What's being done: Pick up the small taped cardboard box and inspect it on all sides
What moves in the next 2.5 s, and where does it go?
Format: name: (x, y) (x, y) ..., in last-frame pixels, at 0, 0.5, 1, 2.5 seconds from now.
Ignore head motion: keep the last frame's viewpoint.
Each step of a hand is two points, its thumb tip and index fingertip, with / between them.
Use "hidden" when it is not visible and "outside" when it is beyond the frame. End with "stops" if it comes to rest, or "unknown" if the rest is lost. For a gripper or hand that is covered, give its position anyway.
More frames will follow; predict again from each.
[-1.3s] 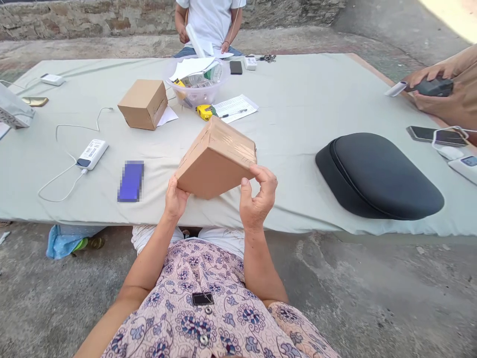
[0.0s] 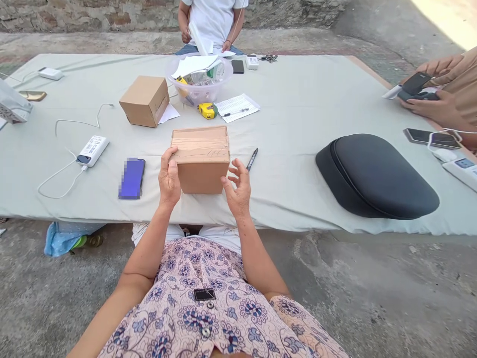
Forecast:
small taped cardboard box: (200, 159) (198, 153) (217, 157) (198, 158)
left hand: (171, 161)/(177, 149) (161, 160)/(164, 153) (180, 173)/(183, 167) (226, 171)/(225, 145)
right hand: (223, 178)/(234, 161) (226, 178)/(229, 168) (236, 169)/(240, 159) (253, 168)/(253, 162)

